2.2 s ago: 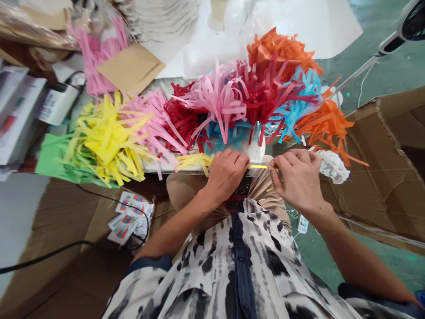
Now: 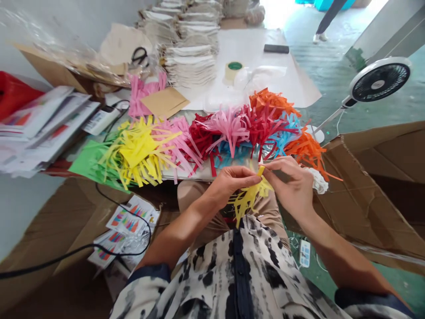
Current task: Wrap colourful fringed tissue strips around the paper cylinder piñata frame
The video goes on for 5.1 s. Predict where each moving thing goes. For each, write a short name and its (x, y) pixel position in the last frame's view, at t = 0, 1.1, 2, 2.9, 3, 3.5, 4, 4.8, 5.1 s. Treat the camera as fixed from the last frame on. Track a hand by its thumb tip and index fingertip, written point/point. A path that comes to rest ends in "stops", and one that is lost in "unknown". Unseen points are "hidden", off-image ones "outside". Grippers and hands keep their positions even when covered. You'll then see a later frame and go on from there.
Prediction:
yellow fringed tissue tassel: (250, 195) (245, 195) (224, 180) (200, 183) (199, 185) (197, 190) (199, 187) (200, 179) (202, 177)
left hand: (264, 178)/(257, 180) (264, 178)/(258, 178) (237, 168)/(239, 173) (206, 171)/(216, 172) (205, 173)/(215, 174) (200, 178)/(216, 178) (203, 176)/(214, 177) (204, 165)/(211, 169) (207, 155)/(213, 160)
right hand: (262, 168)/(261, 171) (308, 175)/(311, 168) (257, 125)/(257, 126) (216, 126)/(215, 125) (218, 129)/(217, 127) (215, 136)/(198, 126) (214, 122)/(213, 122) (230, 108)/(229, 107) (226, 86)/(228, 89)

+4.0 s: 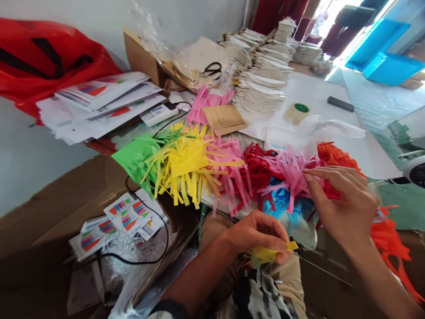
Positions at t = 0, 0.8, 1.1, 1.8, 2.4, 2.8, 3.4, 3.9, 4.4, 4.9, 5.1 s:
yellow fringed tissue tassel: (267, 254) (266, 242) (269, 238) (303, 246) (302, 265) (302, 261) (305, 261) (309, 255) (312, 256) (331, 138) (292, 156)
left hand: (286, 249)/(284, 245) (284, 229)/(279, 229) (293, 219)/(285, 219) (337, 266)/(323, 261) (347, 288)/(344, 292) (362, 293)/(350, 291) (365, 293)/(346, 280) (361, 282)/(338, 269) (352, 278)/(330, 267) (216, 172)/(219, 173) (182, 175)/(185, 170)
right hand: (307, 178)/(304, 175) (290, 148)/(287, 146) (315, 134)/(312, 136) (353, 263)/(353, 266) (369, 284)/(376, 296) (371, 286)/(377, 296) (373, 286)/(380, 294) (361, 278)/(357, 271) (348, 270)/(333, 252) (331, 182)/(336, 154) (290, 190)/(280, 176)

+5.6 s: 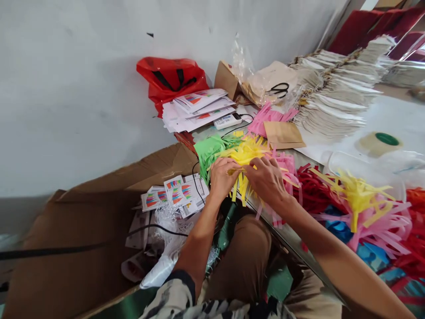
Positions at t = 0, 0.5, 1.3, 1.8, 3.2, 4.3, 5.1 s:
yellow fringed tissue strip: (247, 152) (244, 155) (319, 121) outside outside (379, 304) (383, 303)
left hand: (240, 168)/(242, 168) (234, 162)/(236, 160) (230, 157)/(231, 156) (240, 163)/(245, 157) unknown
right hand: (250, 171)/(248, 173) (253, 161)/(250, 163) (364, 102)/(370, 101) unknown

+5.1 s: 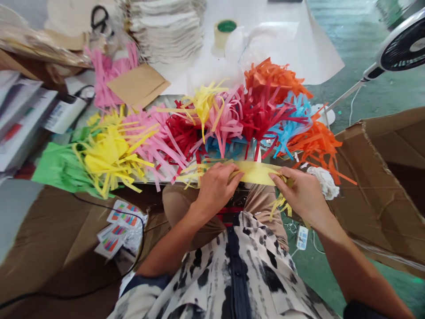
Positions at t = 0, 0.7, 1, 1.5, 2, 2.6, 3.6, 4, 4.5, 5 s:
yellow fringed tissue strip: (254, 173) (253, 171) (255, 171) (256, 170) (259, 173) (252, 172) (254, 179) (251, 177) (252, 177) (261, 178)
left hand: (240, 173)/(237, 175) (239, 166)/(235, 170) (250, 180)/(258, 168) (256, 195)/(261, 176) (257, 196)/(264, 178) (232, 185)/(236, 173) (241, 185)/(239, 186) (235, 175)/(230, 178) (235, 172)/(230, 175) (255, 189)/(263, 185)
right hand: (271, 175)/(275, 182) (267, 167)/(276, 175) (268, 167)/(275, 175) (269, 167)/(276, 173) (282, 170)/(282, 163) (276, 191)/(268, 184) (276, 186)/(276, 186) (272, 179)/(278, 184) (271, 177)/(277, 182) (272, 176)/(278, 180)

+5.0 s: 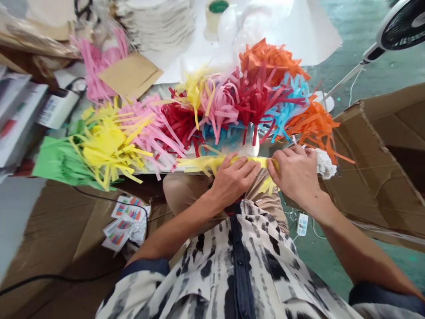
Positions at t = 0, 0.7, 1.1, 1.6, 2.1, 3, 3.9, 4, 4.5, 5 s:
yellow fringed tissue strip: (259, 162) (243, 162) (256, 162) (253, 159) (251, 159) (256, 159) (255, 158) (257, 158) (250, 163) (252, 174)
left hand: (253, 172)/(261, 168) (219, 164)/(218, 168) (251, 167)/(252, 166) (241, 159)/(238, 161) (238, 155)/(234, 154) (249, 159)/(247, 161) (243, 155)/(247, 154) (246, 160)/(253, 159) (233, 172)/(239, 165) (246, 179)/(249, 175)
right hand: (270, 159)/(276, 163) (272, 174)/(266, 168) (270, 168)/(268, 167) (272, 159)/(275, 163) (270, 157)/(273, 160) (267, 163)/(268, 163) (269, 156)/(271, 158) (270, 156)/(271, 158) (272, 170)/(263, 166) (262, 177)/(255, 176)

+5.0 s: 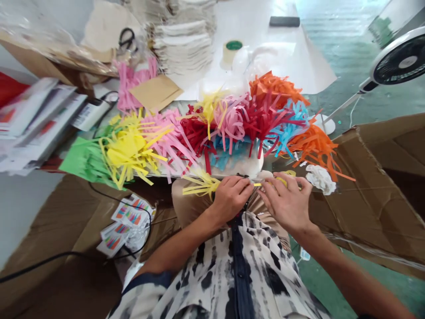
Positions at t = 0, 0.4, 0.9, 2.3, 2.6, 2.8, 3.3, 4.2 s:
yellow fringed tissue strip: (256, 184) (255, 188) (245, 207) (231, 193) (209, 181) (210, 177) (212, 177) (218, 180)
left hand: (250, 188)/(254, 185) (255, 189)/(258, 191) (257, 190)/(252, 191) (255, 162)/(252, 155) (226, 151)/(229, 153) (228, 148)/(230, 153) (228, 151)/(232, 153) (236, 148)/(233, 153)
right hand: (265, 187)/(259, 187) (266, 190)/(258, 190) (257, 180)/(257, 184) (262, 142)/(254, 145) (235, 83)/(238, 82) (227, 94)/(231, 87) (225, 100)/(228, 92) (234, 64)/(240, 62)

